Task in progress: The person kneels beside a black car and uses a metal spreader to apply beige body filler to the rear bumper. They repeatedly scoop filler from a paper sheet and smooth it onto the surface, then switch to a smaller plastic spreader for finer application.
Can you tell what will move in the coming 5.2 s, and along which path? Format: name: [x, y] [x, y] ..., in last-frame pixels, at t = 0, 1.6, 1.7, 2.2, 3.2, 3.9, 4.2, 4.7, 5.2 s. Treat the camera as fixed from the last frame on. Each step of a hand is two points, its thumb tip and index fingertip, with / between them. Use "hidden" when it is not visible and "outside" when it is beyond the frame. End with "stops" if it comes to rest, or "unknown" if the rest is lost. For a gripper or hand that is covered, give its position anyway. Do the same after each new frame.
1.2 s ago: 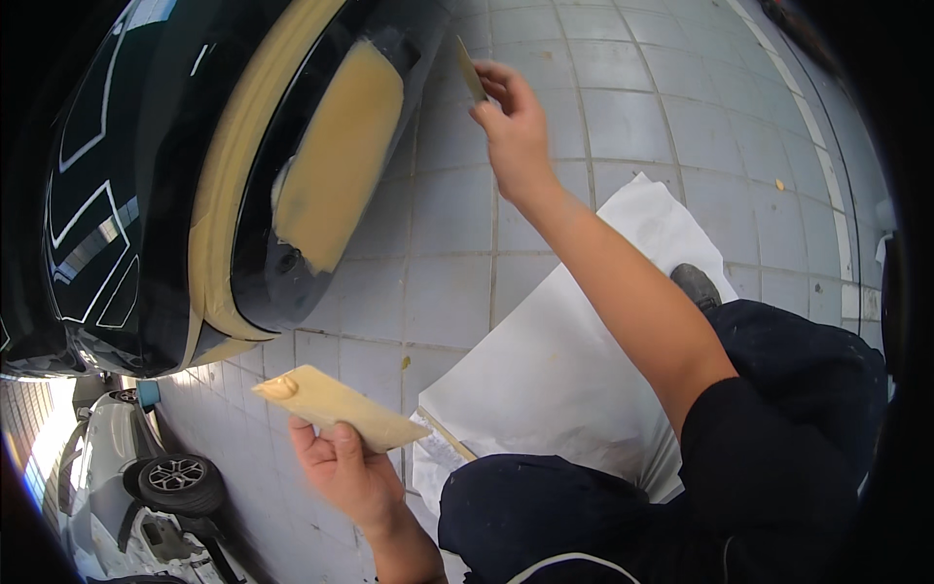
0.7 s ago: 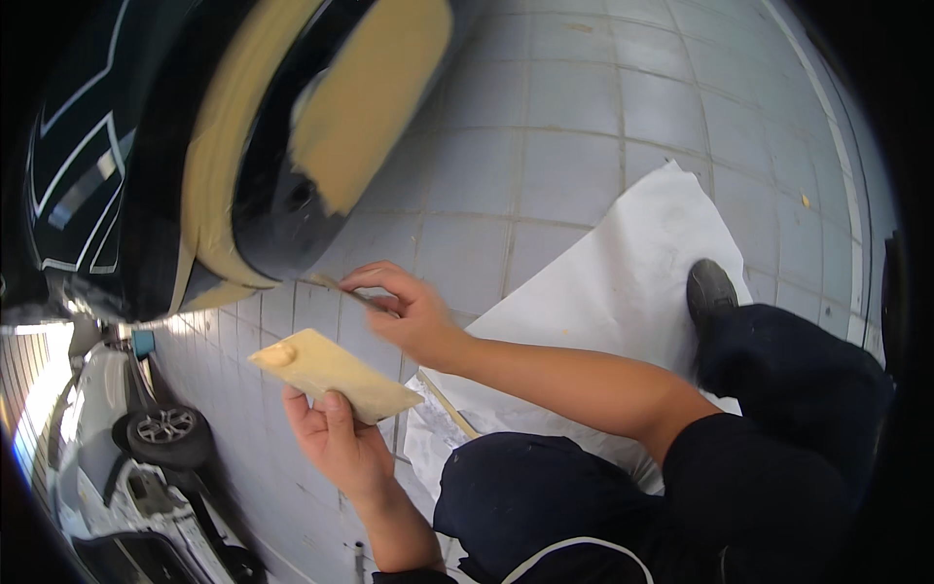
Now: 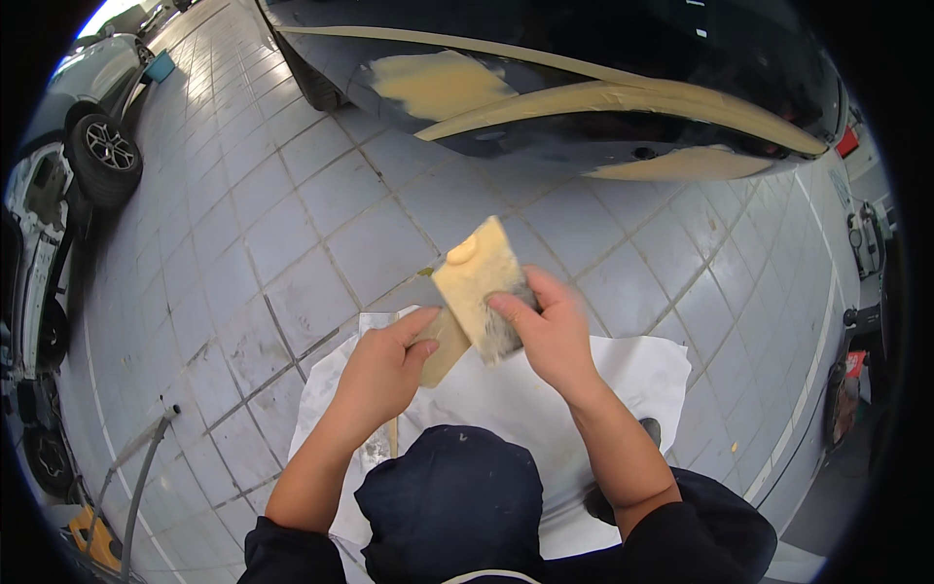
beige plastic spreader: [442, 347] [565, 292] [571, 292] [560, 293] [539, 287] [217, 329] [69, 406] hidden hidden
small filler-coated metal spreader: [485, 288] [599, 290] [606, 291] [597, 292] [585, 287] [338, 321] [28, 285] hidden hidden
left hand: [428, 333]/[429, 295] [514, 165]/[534, 94] [490, 163]/[505, 101] [497, 159]/[485, 76] [446, 166]/[435, 117] [203, 347]/[200, 307] [59, 423]/[77, 355] unknown
right hand: [494, 307]/[488, 288] [567, 316]/[570, 300] [573, 314]/[576, 299] [564, 316]/[566, 302] [547, 312]/[548, 297] [333, 320]/[325, 291] [37, 249]/[32, 227] unknown

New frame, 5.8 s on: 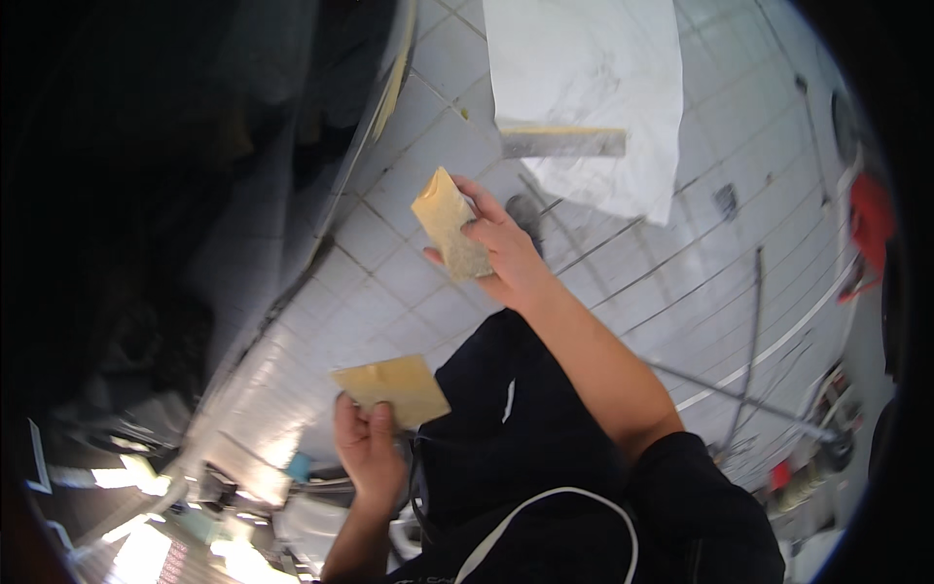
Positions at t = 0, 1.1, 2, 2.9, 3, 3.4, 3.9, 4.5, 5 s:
beige plastic spreader: [391, 391] [391, 234] [389, 230] [429, 171] [403, 156] [382, 179] [385, 186] [552, 173] [604, 207]
small filler-coated metal spreader: [452, 223] [463, 61] [469, 98] [513, 141] [494, 150] [467, 79] [478, 85] [567, 196] [611, 221]
left hand: [379, 403]/[368, 381] [330, 285]/[318, 272] [336, 277]/[314, 248] [357, 202]/[352, 161] [338, 191]/[332, 143] [333, 225]/[304, 167] [336, 233]/[306, 187] [458, 196]/[456, 188] [526, 172]/[528, 150]
right hand: [461, 235]/[442, 183] [391, 108]/[393, 81] [395, 147]/[399, 117] [433, 210]/[431, 191] [417, 217]/[411, 198] [401, 112]/[402, 86] [398, 124]/[405, 98] [491, 244]/[485, 217] [584, 212]/[581, 219]

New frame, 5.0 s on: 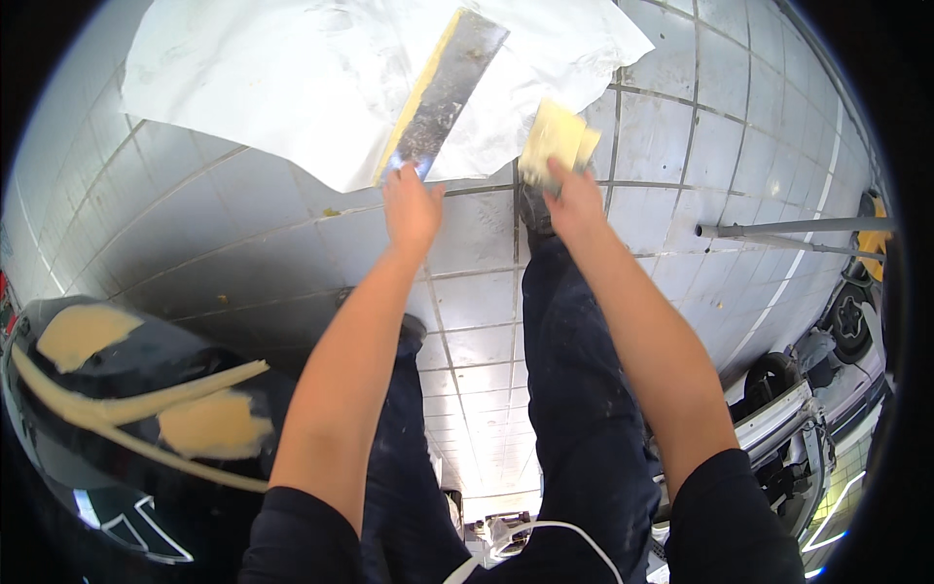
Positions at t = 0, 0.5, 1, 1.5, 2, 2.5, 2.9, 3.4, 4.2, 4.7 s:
beige plastic spreader: [553, 140] [550, 48] hidden hidden hidden hidden hidden hidden hidden hidden
small filler-coated metal spreader: [584, 147] [573, 59] hidden hidden hidden hidden hidden hidden hidden hidden
long steel skimming blade: [442, 96] [446, 145] [349, 284] [265, 451] [255, 428] [248, 422] [254, 425] [257, 439] [256, 451] [250, 420]
left hand: [441, 187]/[413, 166] [406, 174]/[388, 176] [246, 366]/[251, 329] [224, 478]/[214, 447] [204, 461]/[201, 441] [197, 460]/[191, 425] [207, 468]/[199, 427] [213, 476]/[206, 437] [210, 485]/[206, 448] [189, 456]/[185, 412]
right hand: [548, 154]/[557, 155] [483, 153]/[497, 126] [322, 355]/[319, 346] [288, 457]/[257, 438] [285, 441]/[246, 424] [277, 438]/[238, 420] [286, 439]/[245, 424] [290, 449]/[246, 435] [290, 461]/[247, 445] [277, 431]/[229, 417]

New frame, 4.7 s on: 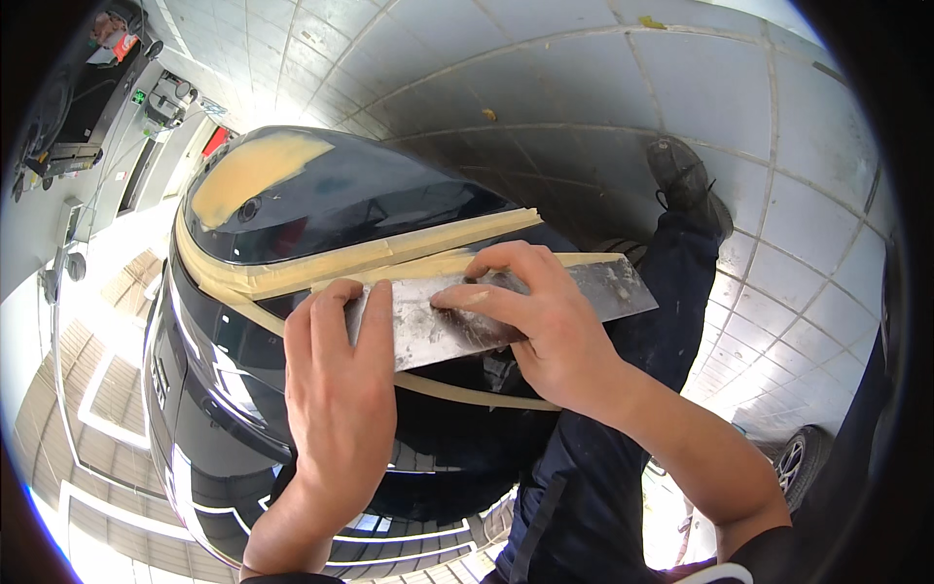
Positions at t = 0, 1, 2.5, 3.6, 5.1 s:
long steel skimming blade: [485, 308] [478, 314] [476, 321] [476, 313] outside
left hand: [367, 349]/[373, 288] [367, 359]/[373, 307] stops
right hand: [522, 328]/[449, 301] [515, 348]/[452, 322] [511, 349]/[453, 326] [519, 337]/[450, 319] unknown

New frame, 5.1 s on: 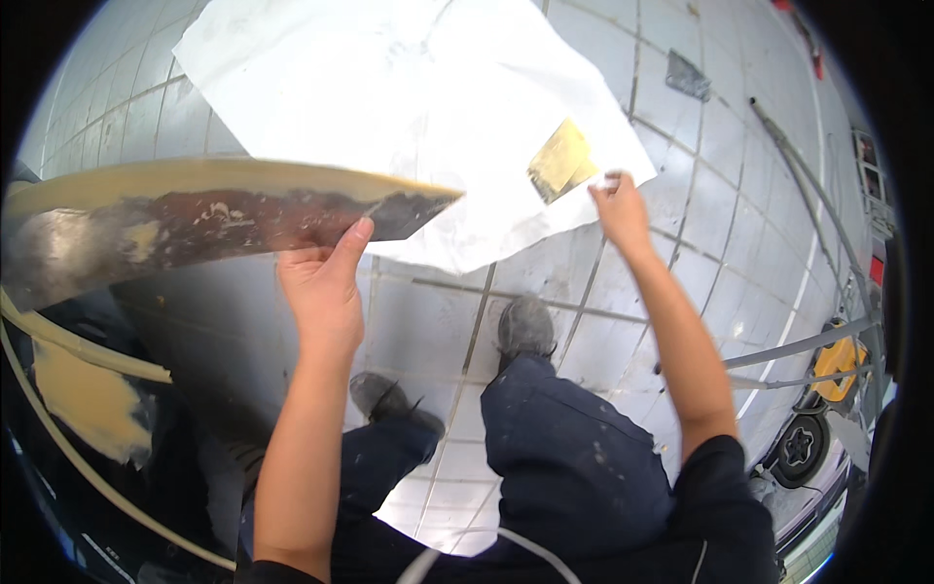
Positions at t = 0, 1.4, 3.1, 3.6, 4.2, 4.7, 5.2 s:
beige plastic spreader: [562, 158] [562, 158] [564, 138] [522, 146] [352, 170] [251, 418] [215, 481]
small filler-coated metal spreader: [547, 184] [630, 174] [601, 137] [568, 114] [351, 84] [74, 286] [220, 399]
long steel skimming blade: [219, 219] [288, 126] [361, 137] stops
left hand: [359, 227]/[341, 204] [411, 139]/[422, 157] [569, 175]/[545, 156] [521, 157]/[517, 138] [333, 225]/[312, 195] [264, 438]/[244, 425] [236, 494]/[211, 486]
right hand: [584, 184]/[604, 176] [638, 180]/[647, 176] [585, 158]/[600, 155] [579, 139]/[588, 131] [384, 163]/[374, 126] [108, 321]/[68, 359] [229, 375]/[186, 415]

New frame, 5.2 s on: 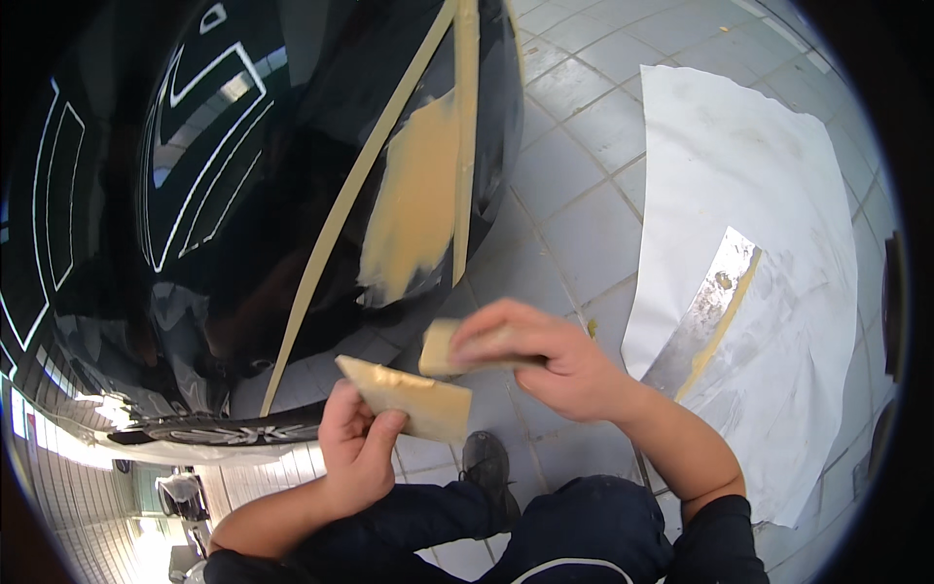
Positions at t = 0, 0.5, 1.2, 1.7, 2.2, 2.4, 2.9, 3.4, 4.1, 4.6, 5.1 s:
beige plastic spreader: [409, 399] [382, 400] [381, 411] [393, 418] [405, 420] [408, 418] [415, 417] [413, 418] [431, 393] [419, 421] [403, 420]
small filler-coated metal spreader: [470, 346] [422, 291] [450, 347] [546, 94] [500, 109] [504, 119] [501, 144] [494, 175] [520, 307] [573, 113] [532, 68]
left hand: [392, 417]/[381, 386] [375, 423]/[355, 370] [375, 427]/[360, 389] [383, 434]/[370, 395] [392, 433]/[384, 401] [393, 431]/[387, 399] [399, 429]/[392, 399] [397, 431]/[390, 400] [414, 409]/[409, 369] [402, 438]/[388, 400] [394, 439]/[381, 400]
right hand: [529, 357]/[466, 334] [492, 344]/[419, 318] [495, 391]/[463, 367] [580, 92]/[585, 48] [530, 99]/[531, 81] [531, 133]/[535, 88] [515, 166]/[534, 96] [507, 204]/[527, 128] [537, 306]/[511, 273] [570, 113]/[565, 106] [526, 49]/[521, 51]

